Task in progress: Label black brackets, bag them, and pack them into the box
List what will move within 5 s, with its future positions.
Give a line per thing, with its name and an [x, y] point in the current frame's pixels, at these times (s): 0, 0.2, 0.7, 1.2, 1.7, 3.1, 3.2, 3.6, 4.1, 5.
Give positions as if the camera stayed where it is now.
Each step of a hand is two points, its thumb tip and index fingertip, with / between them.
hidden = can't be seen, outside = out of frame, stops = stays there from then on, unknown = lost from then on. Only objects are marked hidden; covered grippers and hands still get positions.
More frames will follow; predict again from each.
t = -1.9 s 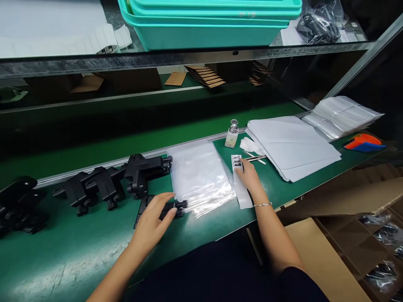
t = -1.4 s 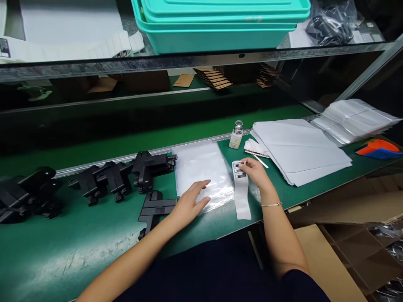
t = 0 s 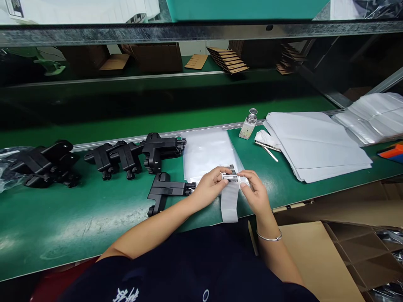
white label backing strip: [230, 195] [229, 196] [229, 198] [250, 183] hidden [243, 167] stops
small printed label: [232, 179] [231, 179] [232, 180] [268, 148] [239, 145] [207, 136] [217, 129] [195, 125] [147, 115] [163, 128]
black T-shaped bracket: [161, 144] [161, 144] [161, 144] [161, 144] [163, 145] [142, 165] [156, 157] [176, 174] [18, 218] [40, 222]
black T-shaped bracket: [156, 160] [156, 160] [156, 160] [156, 160] hidden hidden hidden hidden hidden [161, 151]
left hand: [229, 180]/[232, 175] [226, 181]/[231, 178] [228, 184]/[232, 178] [223, 183]/[224, 159] [158, 150]/[148, 136] unknown
right hand: [241, 182]/[236, 176] [237, 182]/[236, 180] [240, 183]/[239, 185] [252, 165]/[266, 153] [234, 163]/[240, 149] [196, 162]/[208, 145] [191, 159]/[211, 135] [155, 177]/[163, 144] [145, 172]/[148, 131] [170, 153]/[165, 133]

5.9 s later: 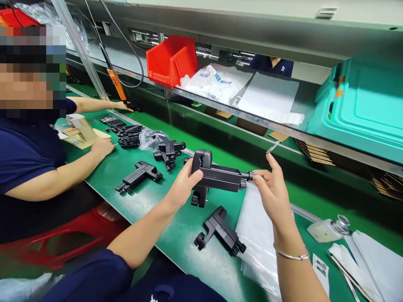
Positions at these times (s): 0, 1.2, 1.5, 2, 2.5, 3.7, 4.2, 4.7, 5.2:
small printed label: [273, 147] [281, 88] [272, 116] [245, 218] [240, 212] [222, 236] stops
black T-shaped bracket: [215, 176] [168, 141] [147, 146] [151, 210] [155, 207] stops
left hand: [202, 169]/[205, 162] [140, 132]/[154, 125] [116, 130]/[138, 127] [151, 198]/[150, 199] [166, 207]/[168, 192] [212, 227]/[223, 216] stops
right hand: [256, 175]/[267, 155] [230, 155]/[257, 107] [234, 172]/[254, 135] [231, 248]/[244, 224] [228, 241]/[238, 220] [228, 233]/[227, 240] stops

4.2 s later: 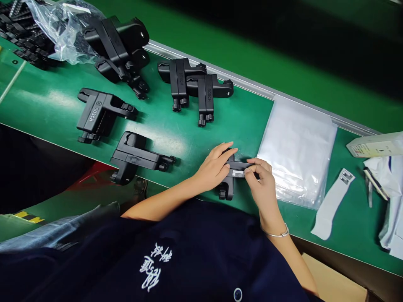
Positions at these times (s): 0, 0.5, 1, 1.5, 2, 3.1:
left hand: [227, 165]/[238, 151] [227, 165]/[237, 151] [227, 165]/[236, 149] [224, 183]/[233, 175] [225, 183]/[234, 175] [229, 193]/[235, 178]
right hand: [246, 170]/[246, 176] [247, 170]/[245, 176] [246, 170]/[245, 176] [246, 170]/[246, 177] [260, 173]/[262, 171] [254, 177]/[255, 167]

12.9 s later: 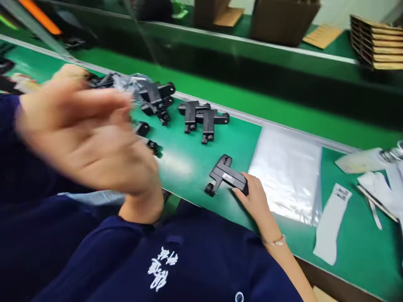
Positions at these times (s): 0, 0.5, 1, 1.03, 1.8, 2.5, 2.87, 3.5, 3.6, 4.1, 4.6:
black T-shaped bracket: [227, 176] [235, 185] [268, 208] [272, 212] [328, 247] [323, 236] [328, 236] [300, 215] [298, 217] [298, 234] [293, 236]
small printed label: [229, 178] [234, 189] [262, 222] [266, 224] [324, 256] [320, 242] [324, 243] [300, 224] [298, 227] hidden hidden
clear plastic bag: [288, 174] [288, 174] [288, 174] [288, 174] [293, 175] [289, 169] [278, 154] [218, 153] [218, 154] [229, 163] [229, 163]
right hand: [235, 188]/[240, 175] [237, 202]/[248, 187] [274, 241]/[274, 215] [280, 245]/[279, 218] [332, 275]/[317, 252] [326, 260]/[309, 241] [327, 258]/[312, 243] [306, 240]/[293, 223] [305, 242]/[290, 222] [281, 242]/[281, 218] [279, 244]/[279, 217]

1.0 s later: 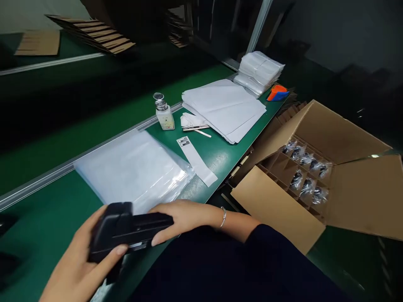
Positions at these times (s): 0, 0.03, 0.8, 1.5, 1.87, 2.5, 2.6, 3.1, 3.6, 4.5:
black T-shaped bracket: [129, 231] [135, 228] [197, 179] [189, 179] [190, 176] [168, 188] [169, 191] [155, 217] [162, 218] [158, 199]
small printed label: [138, 246] [141, 243] [201, 186] [191, 184] [193, 181] [174, 193] [175, 196] hidden hidden hidden
clear plastic bag: [132, 172] [132, 172] [137, 171] [119, 177] [43, 206] [29, 266] [24, 272] outside outside [40, 267]
left hand: [110, 241]/[99, 203] [115, 233]/[110, 198] [135, 181]/[139, 186] [105, 185]/[111, 188] [17, 261]/[35, 254] [121, 226]/[111, 211] [118, 228]/[110, 216] [106, 273]/[121, 227] [112, 253]/[127, 230] [111, 240]/[114, 246]
right hand: [150, 248]/[146, 221] [157, 242]/[152, 216] [207, 192]/[202, 186] [197, 191]/[193, 189] [197, 189]/[195, 187] [180, 200]/[177, 195] [180, 202]/[175, 196] [172, 225]/[166, 205] [174, 227]/[169, 204] [169, 193]/[162, 211]

